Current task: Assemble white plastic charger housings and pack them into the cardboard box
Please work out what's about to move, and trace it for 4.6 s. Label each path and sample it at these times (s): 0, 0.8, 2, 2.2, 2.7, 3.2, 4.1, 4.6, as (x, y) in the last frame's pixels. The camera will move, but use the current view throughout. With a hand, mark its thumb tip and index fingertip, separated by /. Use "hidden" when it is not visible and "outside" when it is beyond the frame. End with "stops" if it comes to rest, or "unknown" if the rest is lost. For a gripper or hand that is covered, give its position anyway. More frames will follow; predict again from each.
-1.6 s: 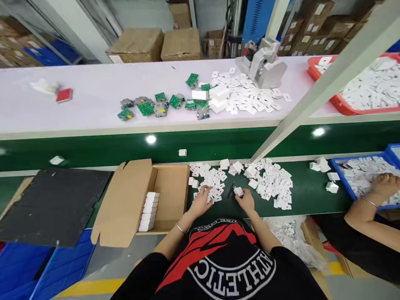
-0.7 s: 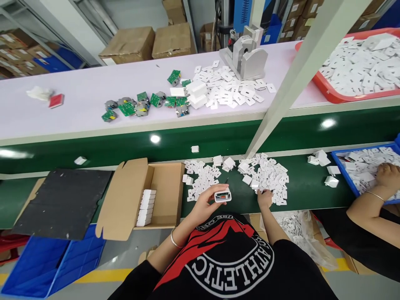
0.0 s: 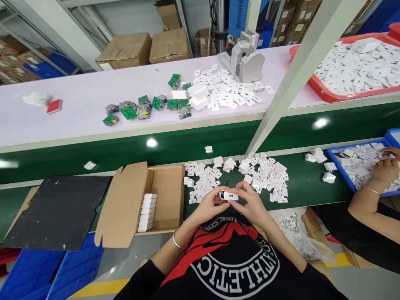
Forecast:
white charger housing: (225, 196) (213, 199) (205, 200) (199, 198) (170, 188) (150, 186) (148, 190) (147, 191)
white charger housing: (90, 165) (90, 165) (90, 165) (90, 165) (90, 165) (90, 165) (161, 136) (183, 137)
white slotted cover plate: (231, 196) (215, 202) hidden hidden hidden hidden hidden hidden
left hand: (230, 203)/(230, 190) (212, 202)/(221, 194) (200, 203)/(203, 202) (194, 202)/(202, 196) (178, 191)/(173, 182) (153, 190)/(155, 187) (176, 151)/(172, 151) (194, 174)/(193, 172)
right hand: (231, 198)/(225, 190) (219, 197)/(217, 188) (206, 206)/(209, 194) (202, 203)/(205, 192) (185, 203)/(181, 186) (212, 197)/(214, 191) (240, 213)/(241, 211) (257, 193)/(261, 191)

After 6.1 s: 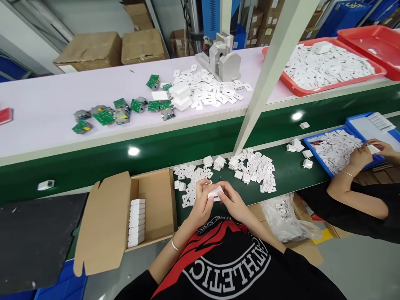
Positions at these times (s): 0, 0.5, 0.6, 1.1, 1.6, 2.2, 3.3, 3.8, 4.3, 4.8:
white charger housing: (215, 193) (181, 197) (175, 196) (128, 202) (94, 199) (110, 188) hidden hidden hidden hidden
white charger housing: hidden hidden hidden hidden hidden hidden (219, 162) (226, 182) (223, 175) (219, 180)
white slotted cover plate: hidden hidden hidden hidden hidden hidden hidden (253, 176) (244, 190) (244, 191)
left hand: (211, 194)/(218, 186) (207, 195)/(215, 190) (205, 194)/(214, 188) (188, 197)/(197, 184) (173, 189)/(178, 179) (140, 192)/(136, 190) (219, 166)/(222, 159) (227, 187)/(230, 182) (230, 174)/(225, 172) (216, 171)/(224, 174)
right hand: (217, 191)/(214, 186) (211, 193)/(211, 188) (210, 192)/(210, 187) (199, 195)/(199, 188) (186, 193)/(186, 179) (221, 196)/(223, 194) (254, 188)/(254, 185) (252, 177)/(251, 171) (242, 190)/(244, 187) (247, 194)/(244, 191)

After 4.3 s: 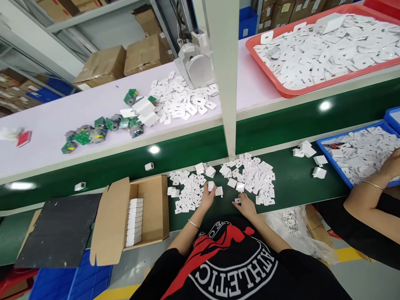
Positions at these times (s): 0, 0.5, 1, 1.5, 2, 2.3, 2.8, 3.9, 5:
white charger housing: (211, 186) (193, 197) (180, 202) (166, 206) (164, 208) (164, 208) (178, 206) (182, 206) (176, 209)
white slotted cover plate: (238, 201) (238, 202) (189, 200) (168, 207) (164, 209) (165, 213) (178, 206) (182, 206) (176, 209)
left hand: (217, 185)/(214, 181) (191, 187)/(200, 190) (173, 192)/(185, 197) (166, 204)/(180, 197) (158, 209)/(175, 200) (156, 216)/(173, 196) (173, 203)/(187, 199) (174, 203)/(189, 200) (171, 210)/(183, 198)
right hand: (235, 201)/(238, 198) (240, 205)/(238, 202) (188, 203)/(186, 196) (166, 210)/(163, 203) (161, 213)/(163, 199) (169, 204)/(169, 200) (180, 201)/(184, 201) (177, 205)/(183, 205) (169, 206)/(177, 210)

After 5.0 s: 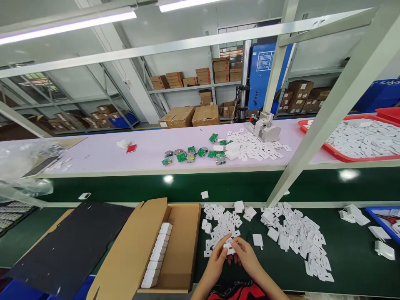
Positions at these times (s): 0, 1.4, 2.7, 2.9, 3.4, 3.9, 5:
white charger housing: (229, 246) (165, 211) hidden hidden hidden hidden hidden
white charger housing: hidden hidden (241, 212) (242, 210) (235, 215) (249, 224) (223, 243)
thin black tool: (248, 234) (248, 234) (248, 234) (248, 234) (248, 234) (248, 234) (246, 245)
left hand: (226, 246)/(231, 236) (171, 214)/(173, 214) (240, 213)/(243, 207) (241, 213)/(242, 206) (241, 213)/(231, 208) (252, 234)/(250, 213) (227, 248)/(228, 234)
right hand: (230, 239)/(229, 248) (237, 230)/(238, 236) (304, 272)/(314, 272) (305, 274)/(309, 271) (287, 265)/(285, 259) (282, 265)/(277, 252) (249, 243)/(242, 240)

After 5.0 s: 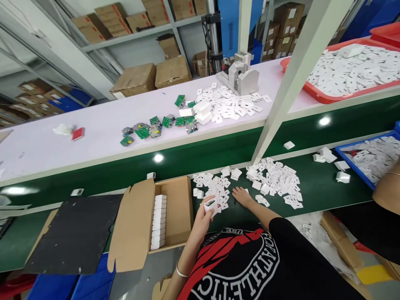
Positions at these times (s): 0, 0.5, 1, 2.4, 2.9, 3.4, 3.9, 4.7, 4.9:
white charger housing: (211, 204) (208, 209) (218, 212) (221, 215) (215, 201) (210, 202) hidden hidden hidden
white charger housing: (151, 176) (151, 176) (151, 176) (151, 176) (151, 176) (151, 176) (224, 150) (230, 165) (230, 166)
thin black tool: (236, 198) (236, 180) (256, 214) (252, 212) (253, 182) (235, 192) hidden hidden hidden
left hand: (214, 208)/(214, 196) (212, 212)/(213, 196) (223, 214)/(225, 194) (221, 215)/(229, 196) (216, 207)/(216, 188) (212, 203)/(211, 198) (224, 163)/(223, 159) (224, 175)/(225, 171) (225, 176)/(226, 168)
right hand: (238, 196)/(232, 196) (234, 182)/(233, 185) (243, 214)/(238, 210) (243, 209)/(236, 211) (248, 181)/(245, 187) (235, 196)/(237, 198) (257, 215)/(257, 216) (269, 209)/(267, 210) (272, 214)/(269, 214)

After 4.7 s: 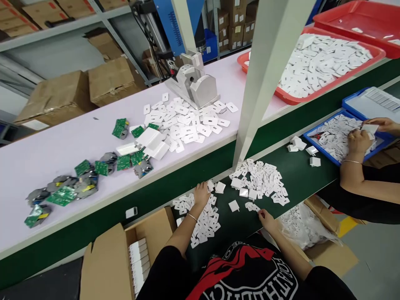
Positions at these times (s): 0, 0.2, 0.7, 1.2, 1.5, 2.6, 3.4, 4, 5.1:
white charger housing: hidden hidden hidden hidden (209, 207) (218, 264) (218, 260) (214, 256) (212, 266)
white slotted cover plate: hidden hidden hidden (251, 207) (254, 206) (221, 268) (220, 265) (216, 261) (212, 267)
left hand: (207, 191)/(207, 186) (209, 192)/(207, 182) (208, 188)/(207, 180) (209, 191)/(205, 183) (211, 204)/(208, 202) (213, 278)/(218, 256) (212, 266)/(223, 246) (203, 265)/(219, 243) (201, 269)/(216, 254)
right hand: (260, 213)/(259, 215) (264, 217)/(261, 218) (265, 218)/(262, 218) (254, 210)/(253, 205) (255, 208)/(254, 206) (223, 261)/(213, 243) (221, 259)/(216, 247) (217, 256)/(212, 243) (216, 255)/(211, 254)

